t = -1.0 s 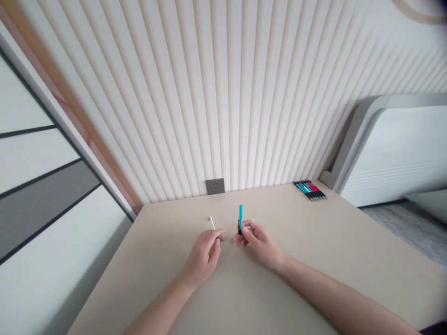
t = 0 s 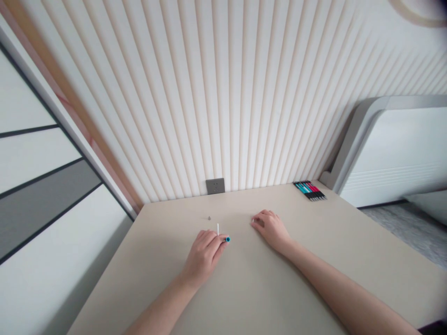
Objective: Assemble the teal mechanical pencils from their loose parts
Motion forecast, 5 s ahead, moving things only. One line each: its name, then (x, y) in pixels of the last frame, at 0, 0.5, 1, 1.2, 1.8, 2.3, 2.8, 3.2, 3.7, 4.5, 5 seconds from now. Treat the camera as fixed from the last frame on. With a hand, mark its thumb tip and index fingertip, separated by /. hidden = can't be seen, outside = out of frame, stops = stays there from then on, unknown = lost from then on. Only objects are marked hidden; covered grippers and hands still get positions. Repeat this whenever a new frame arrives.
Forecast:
teal pencil barrel: (228, 239) (230, 241) (231, 243) (231, 244) (244, 227) (250, 230) (240, 244) (235, 246) (237, 247) (240, 244) (238, 242)
black pencil grip with white lead tube: (218, 232) (221, 232) (226, 232) (226, 232) (226, 232) (224, 237) (232, 244) (227, 247) (230, 248) (227, 244) (227, 242)
small white end cap: (252, 220) (236, 235) hidden hidden hidden hidden hidden hidden hidden hidden hidden
left hand: (225, 243)/(228, 240) (228, 245)/(228, 246) (229, 246)/(228, 249) (230, 246)/(229, 247) (221, 245)/(234, 230) (222, 240)/(225, 239) (228, 248)/(234, 245) (231, 250)/(228, 250) (231, 250)/(230, 251) (230, 246)/(232, 244) (227, 244)/(228, 236)
right hand: (254, 223)/(254, 222) (243, 239)/(234, 237) (244, 244)/(230, 240) (244, 244)/(228, 240) (247, 228)/(242, 226) (249, 234)/(243, 229) (243, 247)/(237, 242) (238, 250)/(234, 245) (238, 252)/(236, 247) (240, 246)/(236, 246) (241, 245)/(237, 243)

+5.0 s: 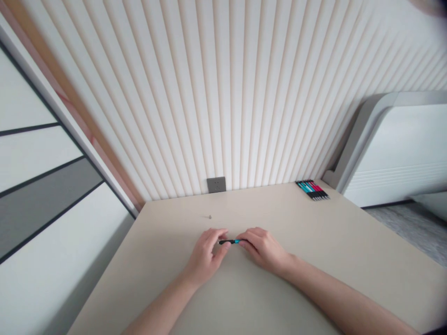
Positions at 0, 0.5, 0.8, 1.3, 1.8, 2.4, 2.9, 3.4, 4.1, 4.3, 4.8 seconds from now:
teal pencil barrel: (239, 241) (240, 240) (240, 240) (239, 241) (240, 240) (243, 238) (257, 219) (256, 218) (258, 220) (256, 224) (253, 227)
black pencil grip with white lead tube: (228, 241) (230, 240) (228, 239) (230, 241) (231, 240) (230, 238) (244, 229) (240, 225) (243, 222) (240, 227) (237, 230)
small silver cone tip: (210, 217) (210, 217) (210, 217) (210, 217) (210, 217) (210, 217) hidden hidden (224, 228) (224, 228) (228, 232)
left hand: (227, 244)/(229, 235) (225, 241)/(226, 241) (226, 243)/(227, 237) (226, 242)/(227, 242) (227, 242)/(226, 248) (226, 241)/(225, 241) (209, 226)/(211, 217) (209, 223)/(214, 214) (221, 230)/(221, 229) (222, 231)/(222, 230) (227, 234)/(226, 233)
right hand: (242, 244)/(237, 243) (243, 244)/(238, 241) (242, 244)/(237, 241) (243, 246)/(237, 243) (244, 245)/(239, 242) (242, 237)/(240, 235) (270, 207)/(261, 209) (271, 206)/(259, 203) (268, 209)/(262, 212) (265, 213)/(260, 216) (264, 215)/(259, 221)

